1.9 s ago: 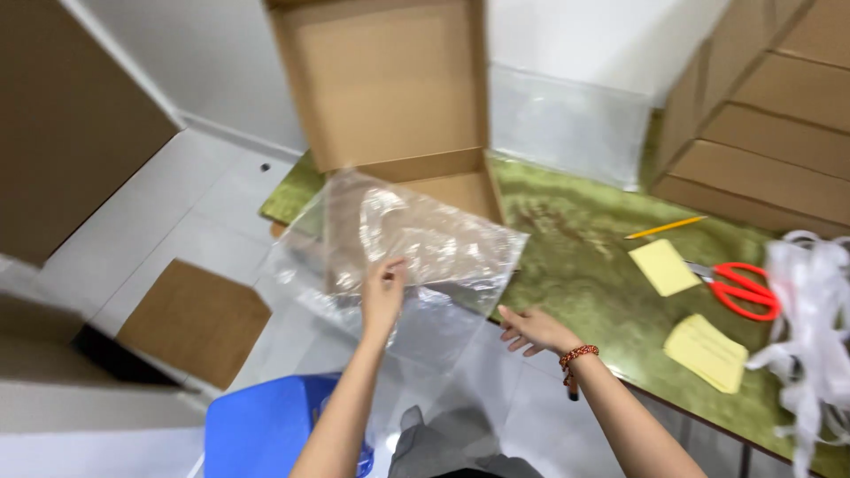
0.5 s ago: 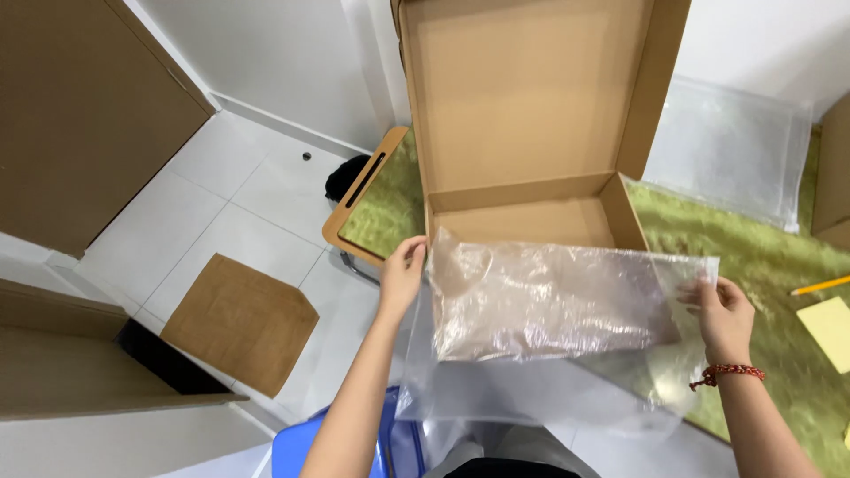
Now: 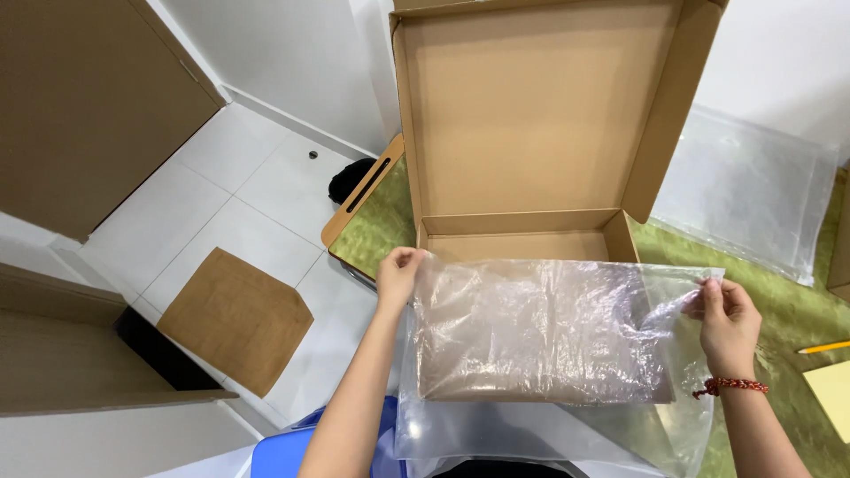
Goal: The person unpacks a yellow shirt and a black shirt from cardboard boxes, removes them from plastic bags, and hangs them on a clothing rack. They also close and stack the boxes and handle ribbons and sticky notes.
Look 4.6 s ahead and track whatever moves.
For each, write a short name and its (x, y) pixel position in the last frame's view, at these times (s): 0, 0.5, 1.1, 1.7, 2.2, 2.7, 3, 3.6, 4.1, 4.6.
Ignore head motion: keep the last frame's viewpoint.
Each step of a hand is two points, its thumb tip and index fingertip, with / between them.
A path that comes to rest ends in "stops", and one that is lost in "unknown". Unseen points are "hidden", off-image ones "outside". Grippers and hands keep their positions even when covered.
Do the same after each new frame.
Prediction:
clear plastic bag: (560, 352) (550, 359) (598, 417) outside outside (720, 177) (722, 175) (725, 173) (747, 161) (747, 161)
brown cardboard box: (525, 212) (525, 212) (525, 212) (525, 212) (525, 212) (525, 212) (525, 212) (525, 212) (525, 212) (541, 219)
left hand: (423, 252)/(422, 256) (394, 284)/(398, 292) (448, 352)/(452, 354) (736, 202)/(759, 181) (688, 83)/(701, 30) (685, 244)/(674, 215) (683, 254)/(665, 220) (679, 239)/(646, 205) (641, 223)/(653, 224) (426, 301)/(421, 288)
right hand: (709, 283)/(699, 284) (691, 295)/(691, 299) (766, 445)/(764, 451) outside outside (815, 246)/(815, 220) (810, 241)/(821, 212) (716, 252)/(714, 227) (709, 167)/(703, 157) (651, 160)/(654, 175)

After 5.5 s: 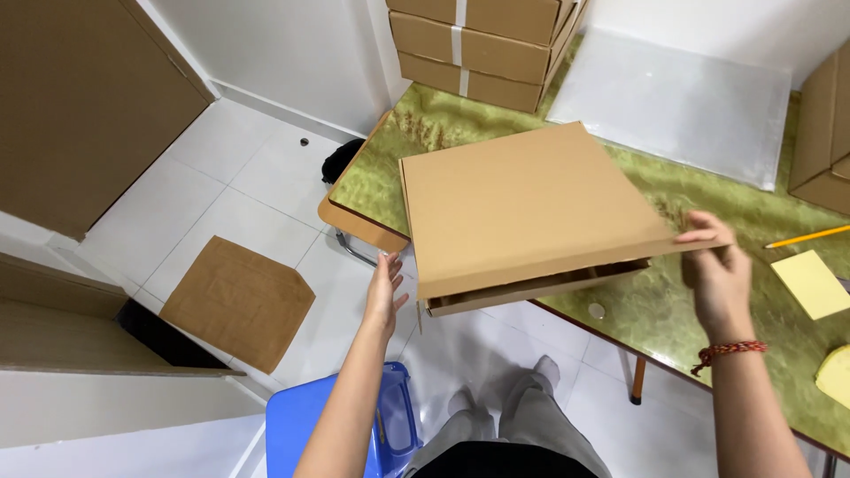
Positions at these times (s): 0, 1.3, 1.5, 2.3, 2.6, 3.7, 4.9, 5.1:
brown cardboard box: (531, 212) (594, 125) (593, 98) (585, 58) (587, 64) (582, 170) outside outside
left hand: (378, 255)/(397, 254) (399, 110)/(408, 109) (405, 71)/(412, 81) outside/(428, 13) (419, 5)/(435, 30) (435, 132)/(433, 135) outside outside
right hand: (687, 237)/(678, 238) (768, 89)/(754, 75) (773, 51)/(745, 42) (768, 2)/(733, 3) outside/(724, 10) (724, 175)/(712, 178) outside outside

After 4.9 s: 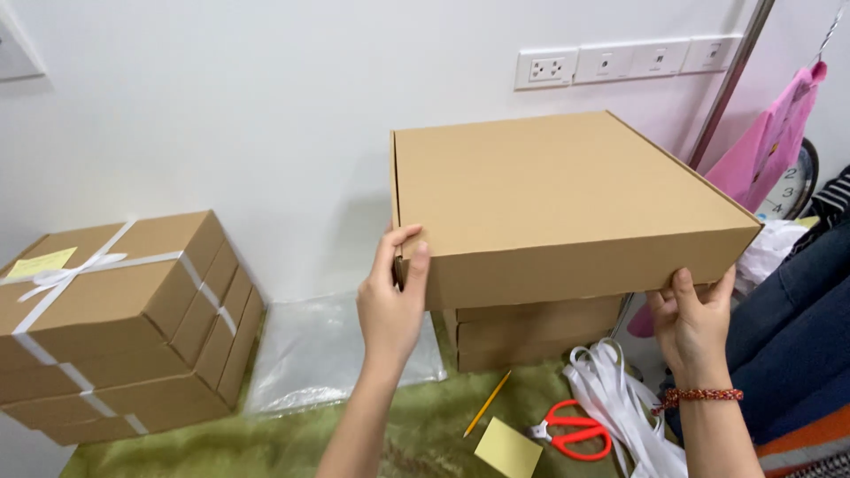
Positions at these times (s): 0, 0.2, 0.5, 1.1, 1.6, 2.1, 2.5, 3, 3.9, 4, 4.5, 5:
brown cardboard box: (551, 206) (582, 185) (566, 161) (551, 145) (486, 152) hidden hidden hidden hidden hidden hidden hidden
brown cardboard gift box: (106, 285) (106, 285) (106, 285) (106, 285) (106, 285) (106, 285) (106, 285) (82, 277) (232, 338) (278, 390) outside outside
yellow handwritten sticky note: (40, 263) (40, 263) (40, 263) (40, 263) (40, 263) (40, 263) (40, 263) (37, 254) (142, 323) (195, 384) outside outside
white ribbon: (66, 275) (66, 275) (66, 275) (66, 275) (66, 275) (66, 275) (66, 275) (63, 261) (231, 317) (283, 363) outside outside
left hand: (422, 248)/(420, 236) (488, 228)/(447, 188) (492, 213)/(456, 176) (487, 200)/(454, 162) (328, 403)/(319, 386) outside outside outside outside outside outside outside
right hand: (680, 272)/(714, 244) (682, 242)/(730, 216) (660, 204)/(699, 187) (616, 204)/(666, 191) (382, 340)/(398, 304) (209, 328)/(206, 337) (203, 312)/(203, 331) (120, 278)/(171, 313) (343, 333)/(337, 324) (396, 357)/(387, 350) (442, 460)/(437, 463) (390, 474)/(395, 474)

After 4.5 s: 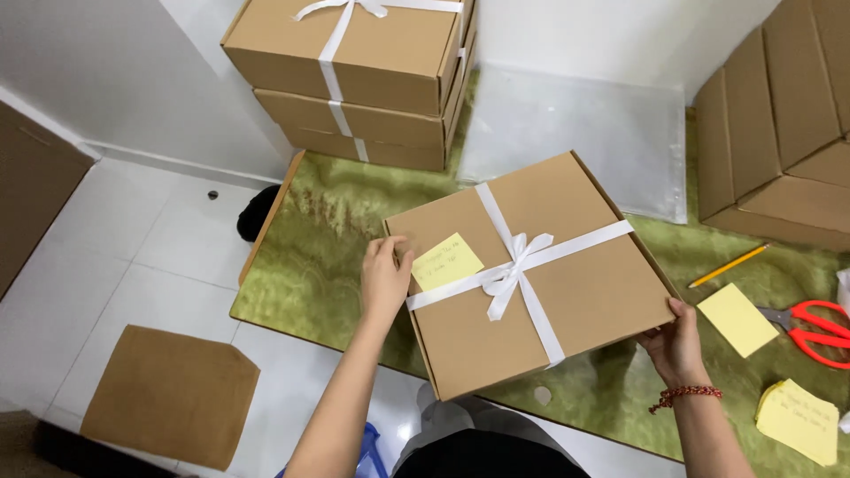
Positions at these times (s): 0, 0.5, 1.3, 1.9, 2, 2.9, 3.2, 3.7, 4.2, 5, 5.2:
brown cardboard gift box: (529, 272) (488, 264) stops
yellow handwritten sticky note: (448, 263) (417, 255) (504, 272) (713, 385) (750, 405) (786, 414) (787, 414) (796, 417) stops
white ribbon: (515, 270) (482, 263) (485, 257) (485, 257) (485, 257) (485, 257) (485, 257) (485, 257) (483, 263) stops
left hand: (409, 253)/(406, 243) (381, 259)/(381, 250) (469, 253)/(466, 234) (676, 350)/(674, 338) (705, 372)/(708, 358) (742, 415)/(760, 393) (732, 416)/(764, 393) (624, 321)/(632, 305) (459, 298)/(432, 283) (465, 297)/(455, 301) (457, 293)/(448, 297)
right hand: (670, 301)/(654, 298) (611, 291)/(606, 290) (531, 255)/(545, 238) (752, 386)/(747, 385) (789, 412)/(786, 411) (805, 413)/(825, 427) (820, 413)/(831, 423) (669, 326)/(668, 312) (509, 251)/(513, 229) (510, 247)/(509, 244) (519, 237)/(518, 235)

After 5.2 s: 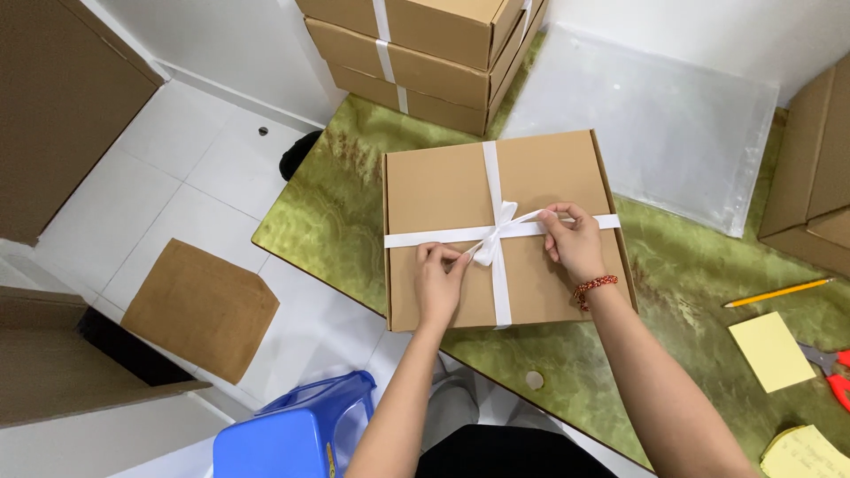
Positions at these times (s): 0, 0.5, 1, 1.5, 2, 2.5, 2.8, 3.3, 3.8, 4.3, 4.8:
brown cardboard gift box: (503, 231) (503, 231) (503, 231) (503, 231) (503, 231) (490, 240) (498, 239) (505, 240) (518, 235) (553, 249) (550, 283)
white ribbon: (495, 232) (486, 235) (502, 234) (498, 230) (453, 237) (510, 236) (508, 230) (501, 233) (509, 215) (507, 166) (361, 147)
left hand: (467, 258)/(458, 260) (404, 257)/(398, 260) (430, 230)/(429, 222) (494, 155)/(494, 151) (350, 135)/(342, 123) (404, 237)/(373, 217) (402, 263)/(376, 242) (403, 272)/(371, 254) (443, 267)/(446, 250) (407, 175)/(396, 154) (240, 113)/(223, 111)
right hand: (544, 212)/(544, 211) (600, 199)/(601, 197) (617, 228)/(630, 219) (508, 244)/(508, 236) (456, 261)/(458, 249) (588, 275)/(596, 247) (696, 328)/(721, 319) (626, 280)/(620, 301) (647, 263)/(626, 277) (720, 269)/(698, 263) (724, 259)/(700, 265)

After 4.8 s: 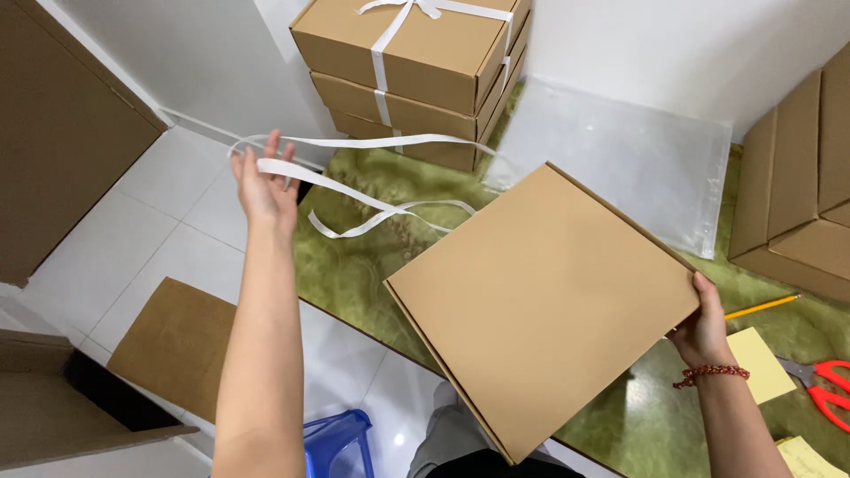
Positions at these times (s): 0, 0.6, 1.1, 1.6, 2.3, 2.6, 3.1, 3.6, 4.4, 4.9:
brown cardboard gift box: (538, 303) (598, 231) (634, 239) (590, 249) (538, 280) (534, 377) stops
white ribbon: (359, 179) (385, 221) (405, 224) (385, 211) (284, 317) outside outside outside outside outside
left hand: (249, 149)/(232, 148) (364, 232)/(351, 213) (481, 255)/(479, 239) (380, 210)/(389, 206) (205, 280)/(264, 200) outside/(340, 386) outside outside (167, 411)/(189, 369) (449, 447)/(461, 411)
right hand: (696, 276)/(676, 283) (746, 287)/(720, 288) (789, 330)/(759, 320) (730, 332)/(709, 339) (654, 327)/(656, 321) (624, 365)/(625, 348) outside outside/(443, 442) outside outside

